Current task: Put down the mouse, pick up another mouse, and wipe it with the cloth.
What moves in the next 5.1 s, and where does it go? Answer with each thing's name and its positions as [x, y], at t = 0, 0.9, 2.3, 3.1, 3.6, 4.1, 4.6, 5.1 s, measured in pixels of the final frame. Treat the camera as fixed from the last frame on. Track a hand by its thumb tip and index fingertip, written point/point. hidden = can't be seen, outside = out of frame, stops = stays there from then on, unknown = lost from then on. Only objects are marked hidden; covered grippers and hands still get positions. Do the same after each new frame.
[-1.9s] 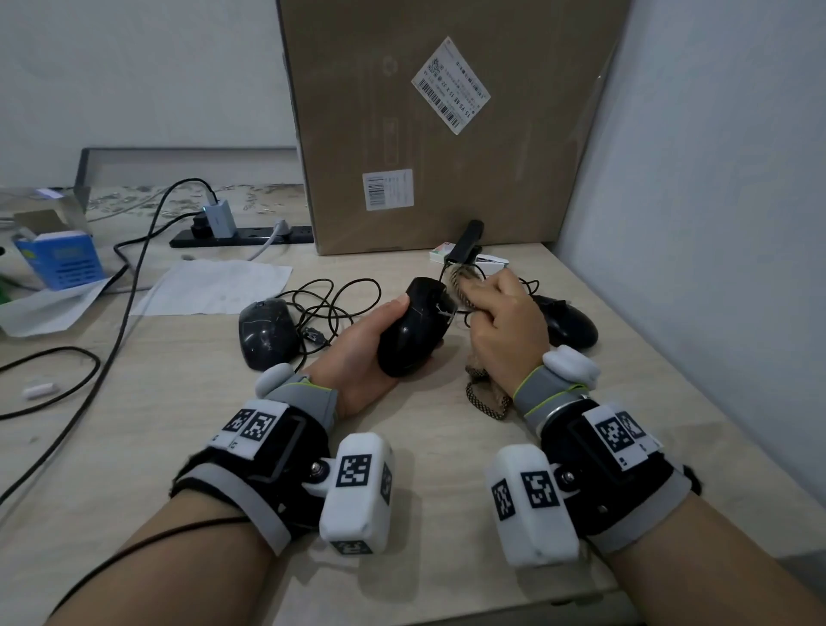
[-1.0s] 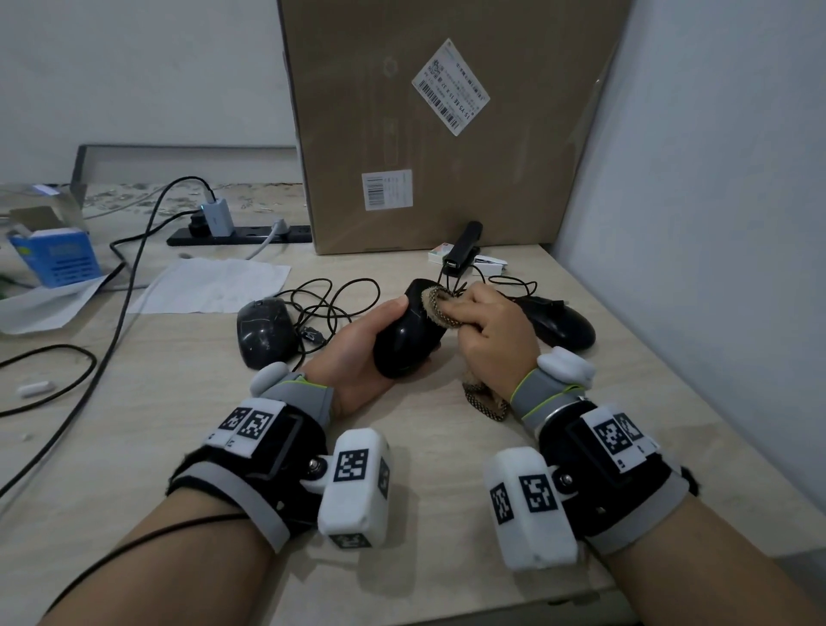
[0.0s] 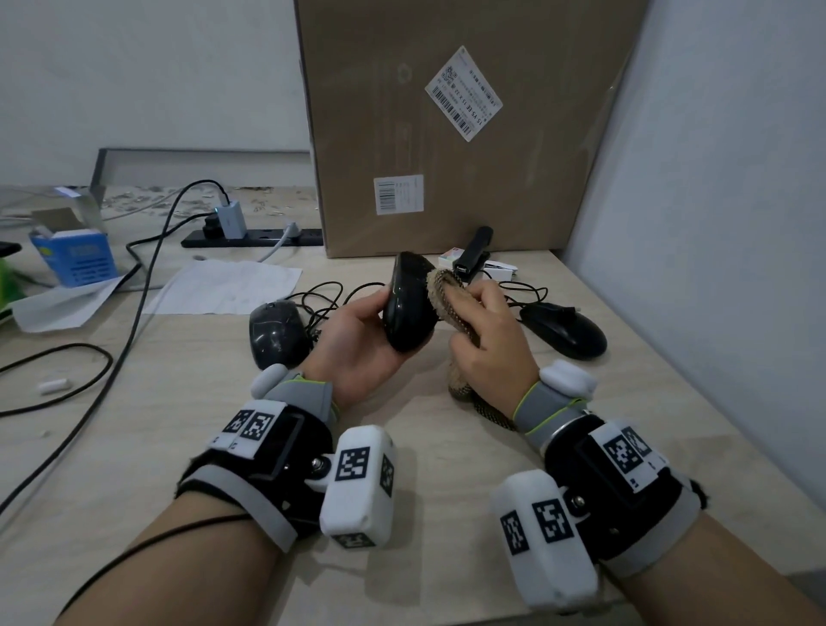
black wired mouse: [409, 302] [408, 289] [395, 285] [418, 329] [406, 287] [404, 284] [402, 281] [407, 298]
tan cloth with dark edging: [452, 323] [452, 325] [427, 327] [448, 336] [427, 329] [419, 326] [447, 324] [441, 327]
left hand: [394, 293]/[420, 291] [405, 285]/[429, 290] [385, 287]/[415, 290] [420, 302]/[441, 294] [390, 288]/[438, 291] [413, 298]/[449, 292] [392, 273]/[421, 276] [417, 283]/[443, 286]
right hand: [459, 330]/[435, 284] [420, 326]/[436, 290] [427, 336]/[408, 333] [436, 308]/[438, 277] [417, 335]/[402, 311] [411, 340]/[405, 284] [445, 309]/[440, 279] [422, 325]/[424, 275]

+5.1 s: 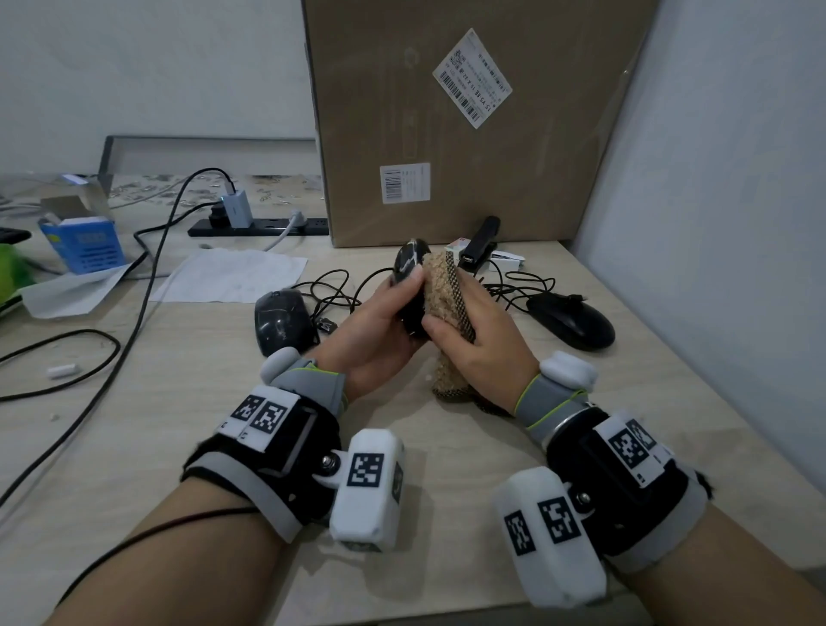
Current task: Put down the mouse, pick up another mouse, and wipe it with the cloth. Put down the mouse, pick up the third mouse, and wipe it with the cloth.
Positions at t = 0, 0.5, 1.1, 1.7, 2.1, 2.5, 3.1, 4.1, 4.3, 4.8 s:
black wired mouse: [412, 287] [403, 282] [443, 331] [431, 332] [415, 345] stops
dark gray wired mouse: [284, 323] [284, 323] [284, 323] [284, 323] [284, 323] [282, 297] [275, 295] [405, 288] [401, 295] [419, 311]
tan cloth with dark edging: [447, 316] [441, 321] [507, 339] [510, 343] [503, 344] [501, 342] [502, 343] [478, 329] [455, 345] [466, 338]
left hand: [422, 271]/[449, 275] [416, 284]/[437, 289] [434, 303]/[442, 315] [435, 316]/[429, 319] [412, 309]/[408, 318] [291, 289]/[270, 283] [304, 298]/[246, 295] [410, 275]/[417, 285] [405, 273]/[426, 282] [415, 290]/[432, 300]
right hand: [427, 313]/[430, 263] [433, 317]/[427, 269] [527, 262]/[514, 251] [532, 265]/[526, 268] [516, 276]/[514, 293] [507, 280]/[502, 287] [508, 282]/[505, 295] [475, 267]/[453, 282] [437, 308]/[431, 322] [469, 299]/[454, 280]

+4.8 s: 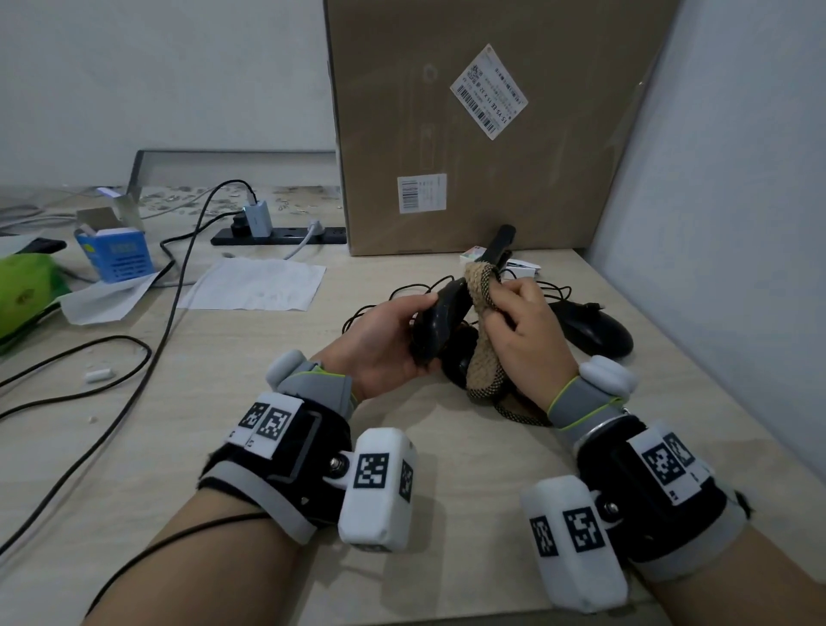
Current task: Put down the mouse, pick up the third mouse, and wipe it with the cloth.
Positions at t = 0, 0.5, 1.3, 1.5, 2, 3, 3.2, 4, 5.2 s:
dark gray wired mouse: [440, 320] [424, 287] [426, 281] [437, 290] [458, 310] [422, 267] [416, 268] [444, 293] [431, 293]
tan cloth with dark edging: [485, 346] [448, 351] [462, 353] [473, 346] [496, 345] [447, 335] [444, 331] [468, 327] [479, 333]
left hand: [435, 299]/[452, 308] [416, 278]/[442, 291] [407, 267]/[444, 283] [421, 281]/[449, 288] [445, 298]/[466, 292] [399, 258]/[436, 267] [394, 261]/[433, 266] [413, 262]/[466, 272] [420, 273]/[451, 285]
right hand: [488, 308]/[473, 289] [455, 346]/[427, 341] [464, 338]/[437, 326] [480, 317]/[458, 303] [516, 302]/[496, 277] [461, 338]/[430, 326] [460, 336]/[430, 325] [482, 317]/[452, 291] [489, 311]/[466, 282]

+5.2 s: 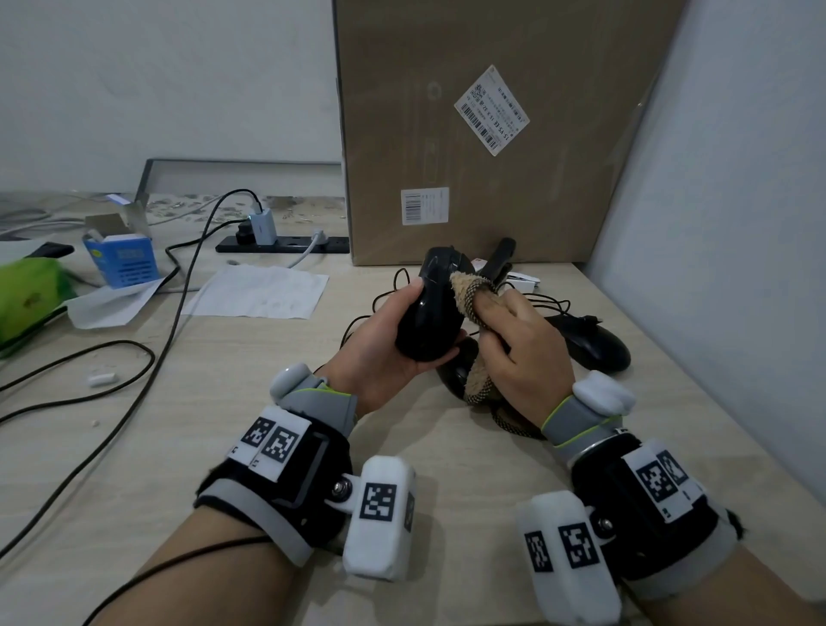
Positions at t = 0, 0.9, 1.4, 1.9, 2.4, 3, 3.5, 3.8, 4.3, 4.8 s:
dark gray wired mouse: [432, 306] [440, 318] [443, 317] stops
tan cloth with dark edging: [479, 346] [490, 353] stops
left hand: [423, 286]/[452, 297] [434, 295]/[460, 312] [436, 296]/[461, 313] stops
right hand: [489, 325]/[467, 296] [504, 319]/[480, 301] [508, 316]/[485, 301] [507, 318]/[483, 301] [507, 319]/[481, 297] [510, 315]/[488, 300] [509, 318]/[487, 304] [505, 321]/[481, 305] [506, 320]/[482, 305] [512, 319]/[491, 304]

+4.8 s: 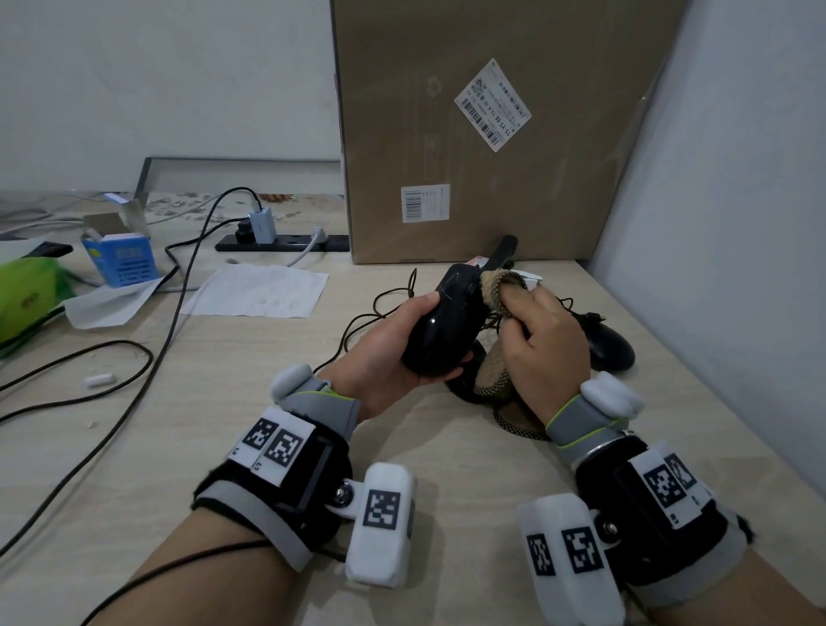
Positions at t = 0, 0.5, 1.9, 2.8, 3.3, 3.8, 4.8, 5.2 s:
right hand: [514, 317]/[493, 303] [516, 317]/[492, 305] [513, 319]/[489, 311] [498, 322]/[478, 308] [502, 319]/[477, 304] [505, 319]/[479, 304] [503, 319]/[478, 314] [515, 316]/[499, 316]

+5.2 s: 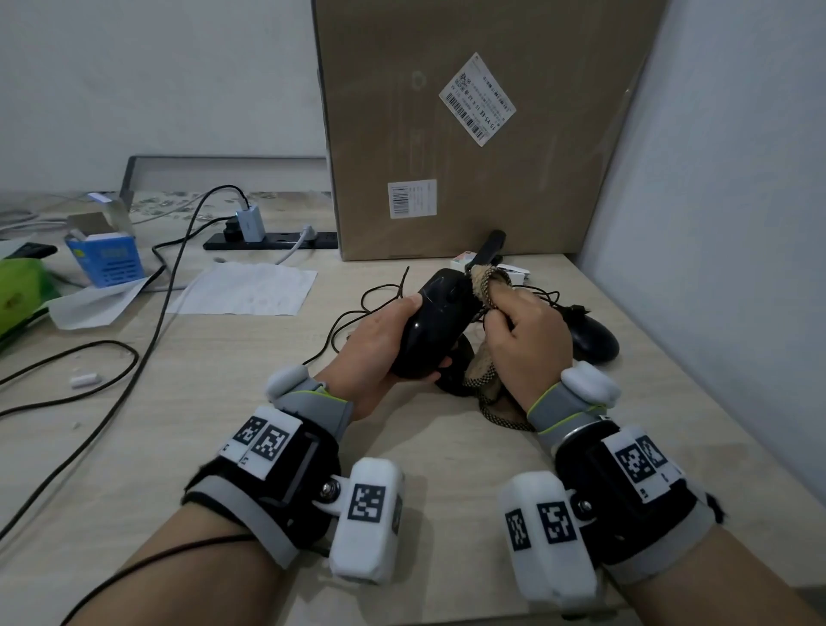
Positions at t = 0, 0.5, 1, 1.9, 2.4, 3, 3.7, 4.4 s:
dark gray wired mouse: [435, 324] [436, 340] [412, 295] [409, 288] [434, 325] [402, 288] [444, 321] [408, 289]
tan cloth with dark edging: [483, 355] [476, 352] [420, 338] [440, 333] [464, 334] [437, 341] [475, 349] [422, 329]
left hand: [417, 299]/[443, 319] [413, 281]/[460, 313] [359, 272]/[424, 286] [405, 278]/[434, 293] [442, 308]/[459, 311] [391, 290]/[415, 287] [438, 316]/[440, 302] [376, 282]/[424, 278]
right hand: [498, 310]/[482, 310] [488, 317]/[470, 304] [441, 354]/[404, 346] [452, 333]/[422, 309] [478, 313]/[458, 275] [447, 345]/[419, 327] [486, 316]/[477, 293] [440, 354]/[402, 345]

